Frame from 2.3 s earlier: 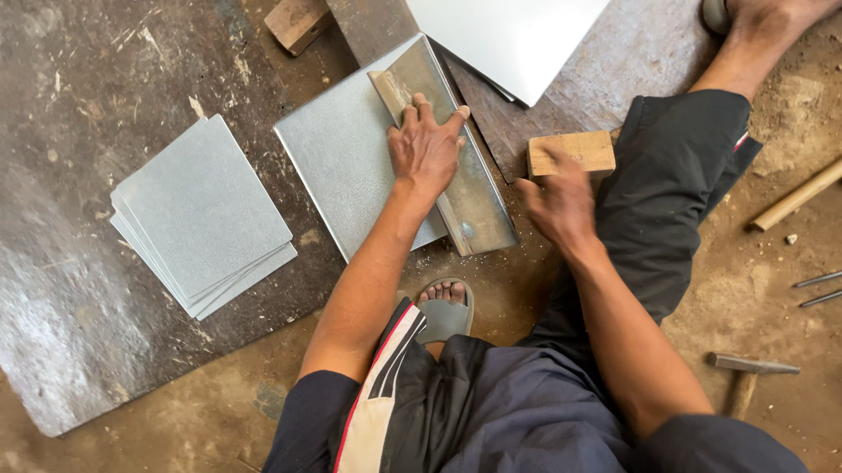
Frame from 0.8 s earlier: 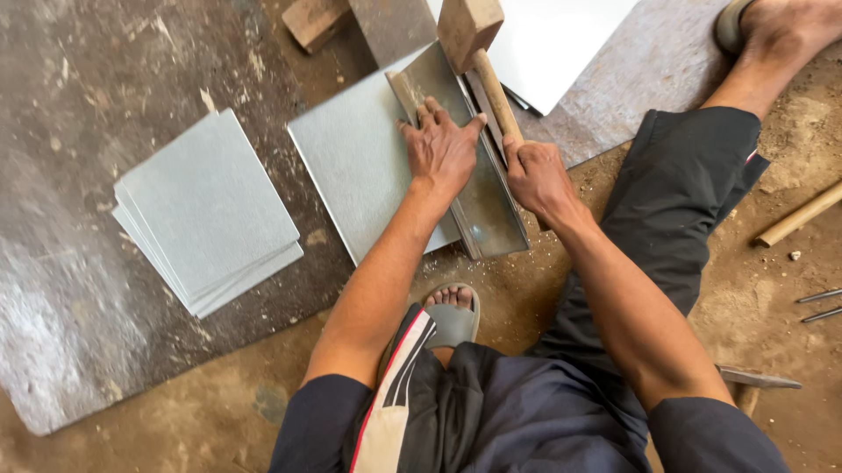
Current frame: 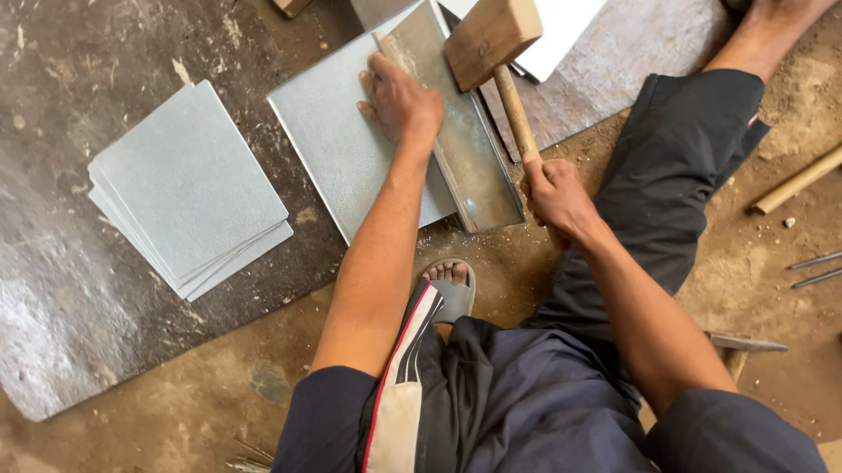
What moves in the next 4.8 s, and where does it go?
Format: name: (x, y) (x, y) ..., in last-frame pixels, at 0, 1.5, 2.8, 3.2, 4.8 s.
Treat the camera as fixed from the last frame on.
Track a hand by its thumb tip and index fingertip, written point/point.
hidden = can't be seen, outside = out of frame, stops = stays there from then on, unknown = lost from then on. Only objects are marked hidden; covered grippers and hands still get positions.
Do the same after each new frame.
wooden mallet: (495, 55) (514, 78) (488, 147) (531, 43) (535, 140)
long flat steel forming bar: (451, 125) (458, 126) (440, 112) (445, 131) hidden
square gray metal sheet with folded edges: (368, 129) (370, 137) (380, 125) (388, 124) hidden
left hand: (419, 95)/(369, 60) (423, 89)/(381, 62) (409, 112)/(385, 79) (426, 148)/(395, 98) unknown
right hand: (529, 158)/(532, 199) (535, 187)/(540, 210) (543, 222)/(553, 265) (504, 165)/(530, 181) (554, 238)/(556, 260)

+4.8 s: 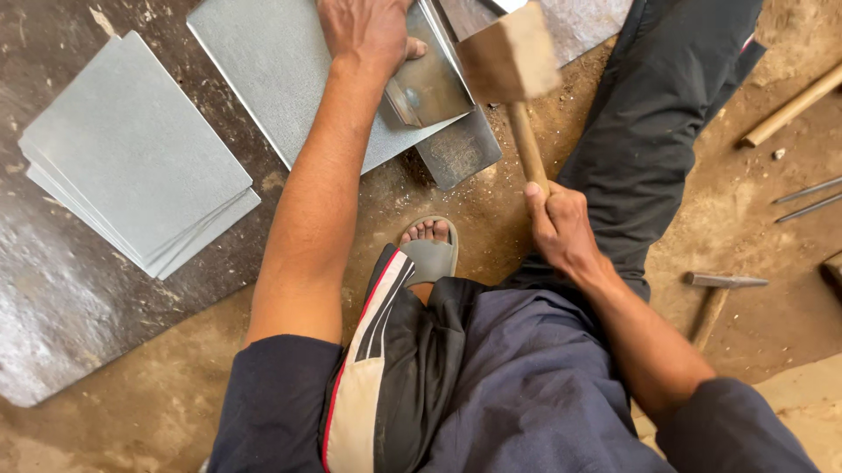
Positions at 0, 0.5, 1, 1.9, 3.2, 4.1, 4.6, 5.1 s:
wooden mallet: (512, 76) (504, 57) (502, 60) (474, 110) (578, 69) stops
long flat steel forming bar: hidden (413, 38) (412, 40) (391, 25) (346, 70) (373, 93) (423, 63) (426, 77)
square gray metal sheet with folded edges: hidden (326, 52) (326, 56) (340, 72) outside (346, 93) stops
right hand: (535, 184)/(538, 207) (531, 176)/(540, 200) (527, 172)/(541, 198) (530, 186)/(536, 226) outside (462, 54)/(456, 29) (439, 75)/(436, 44) (478, 102)/(508, 111)

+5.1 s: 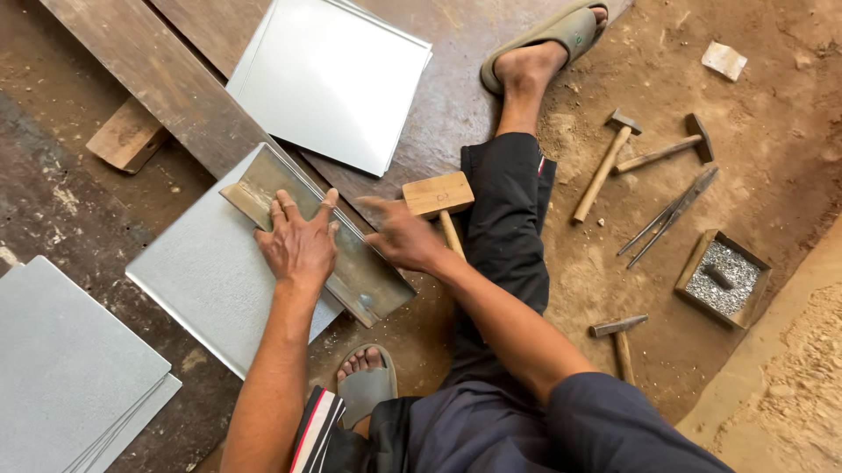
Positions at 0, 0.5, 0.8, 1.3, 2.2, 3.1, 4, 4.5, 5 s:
wooden mallet: (439, 202) (416, 173) (332, 123) (309, 108) (311, 152) (345, 181) (394, 240) (393, 231) (369, 187)
square gray metal sheet with folded edges: (253, 263) (239, 251) (245, 250) (243, 251) (243, 249) (238, 257) (236, 264) (235, 262) (234, 255)
left hand: (334, 221)/(331, 189) (321, 205)/(328, 196) (313, 209)/(324, 190) (314, 206)/(323, 195) (329, 208)/(333, 202) (283, 214)/(226, 199) (275, 216)/(242, 201) (278, 212)/(232, 193) (277, 212)/(229, 196)
right hand: (371, 244)/(396, 245) (428, 253)/(439, 259) (378, 210)/(385, 237) (359, 199)/(376, 222) (374, 226)/(394, 247) (406, 251)/(417, 282) (441, 315)/(452, 333) (432, 304)/(446, 322) (407, 262)/(421, 280)

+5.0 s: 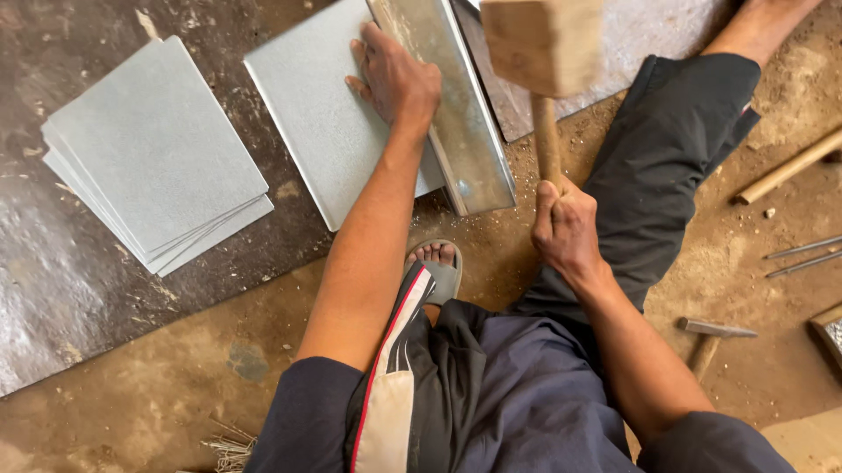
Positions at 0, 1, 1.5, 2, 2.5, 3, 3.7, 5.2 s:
wooden mallet: (542, 66) (504, 135) (583, 96) (573, 103) (573, 103) (573, 103) (577, 106) outside
long flat steel forming bar: (450, 99) (458, 95) (454, 117) (459, 161) (423, 126) (459, 100) (450, 106) (448, 96)
square gray metal sheet with folded edges: (355, 100) (399, 87) (406, 86) (422, 97) (402, 112) (384, 106) (372, 109) (369, 101)
left hand: (411, 66)/(369, 28) (436, 71)/(398, 31) (428, 115)/(410, 45) (450, 150)/(494, 102) (395, 128)/(369, 60) (440, 81)/(394, 19) (456, 76)/(478, 64) (465, 88)/(471, 62)
right hand: (541, 175)/(545, 200) (554, 223)/(551, 263) (534, 116)/(543, 115) (500, 8)/(513, 16) (513, 126)/(514, 87) (467, 126)/(495, 73) (553, 177)/(555, 200) (520, 72)/(518, 117)

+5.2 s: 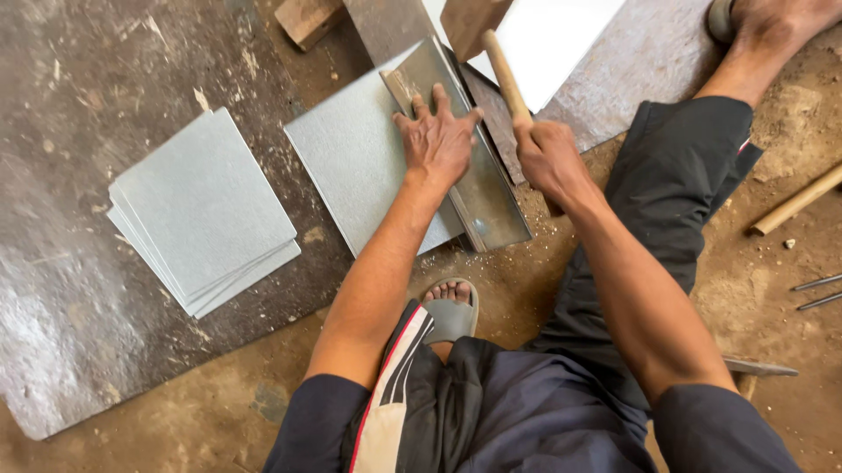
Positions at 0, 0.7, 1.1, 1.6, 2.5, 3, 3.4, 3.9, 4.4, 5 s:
wooden mallet: (479, 26) (479, 56) (472, 57) (505, 94) (593, 155) (560, 180) (522, 146) (500, 104) (500, 66) (524, 172)
long flat steel forming bar: (458, 147) (458, 146) (459, 146) (449, 145) (462, 164) (461, 165) (461, 155) (453, 142) (450, 140) (482, 138)
square gray metal sheet with folded edges: (387, 155) (383, 152) (387, 151) (377, 145) (376, 151) (373, 151) (376, 149) (378, 144) (377, 148) (417, 150)
left hand: (473, 139)/(477, 116) (483, 146)/(482, 123) (466, 126)/(480, 116) (424, 120)/(386, 91) (413, 124)/(374, 96) (416, 125)/(383, 99) (417, 117)/(383, 88) (422, 116)/(388, 90) (422, 114)/(389, 89) (443, 127)/(411, 98)
right hand: (520, 124)/(522, 162) (515, 157)/(528, 185) (516, 147)/(533, 180) (539, 186)/(540, 225) (573, 262)/(565, 292) (561, 278)/(561, 298) (549, 251)/(555, 275) (538, 207)/(546, 230) (525, 166)/(540, 195) (566, 256)/(564, 298)

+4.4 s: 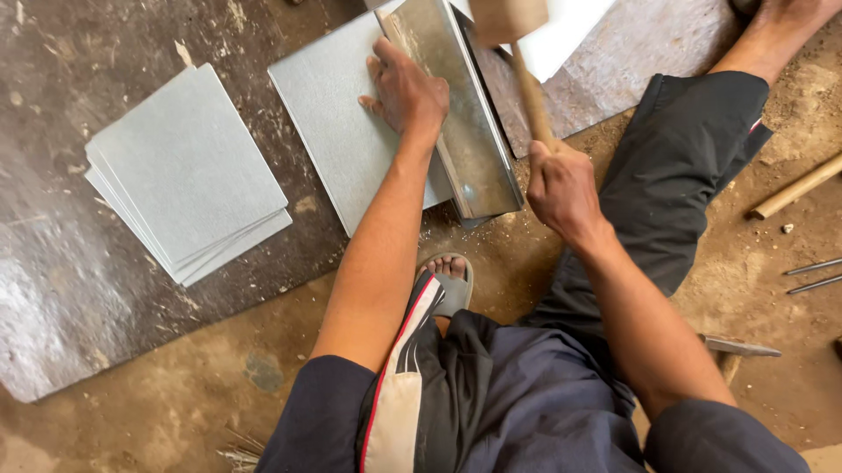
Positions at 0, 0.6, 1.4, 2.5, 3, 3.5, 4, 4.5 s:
wooden mallet: (510, 26) (528, 145) (571, 139) (571, 139) (571, 139) (571, 139) (571, 139) (579, 112)
long flat steel forming bar: (453, 108) (488, 106) (458, 167) (424, 161) (390, 133) (468, 137) (467, 135) (464, 122)
square gray metal sheet with folded edges: (375, 113) (418, 117) (428, 116) (407, 167) (394, 135) (392, 137) (394, 134) (387, 125)
left hand: (424, 78)/(389, 49) (447, 92)/(413, 59) (447, 158)/(469, 95) (400, 162)/(389, 86) (373, 144)/(324, 84) (433, 106)/(386, 46) (456, 106)/(482, 53) (465, 72)/(486, 56)
right hand: (531, 137)/(544, 170) (567, 234)/(562, 276) (482, 17)/(488, 22) (505, 148)/(496, 115) (510, 143)/(500, 111) (482, 161)/(485, 153) (502, 176)/(527, 157) (562, 199)/(573, 219)

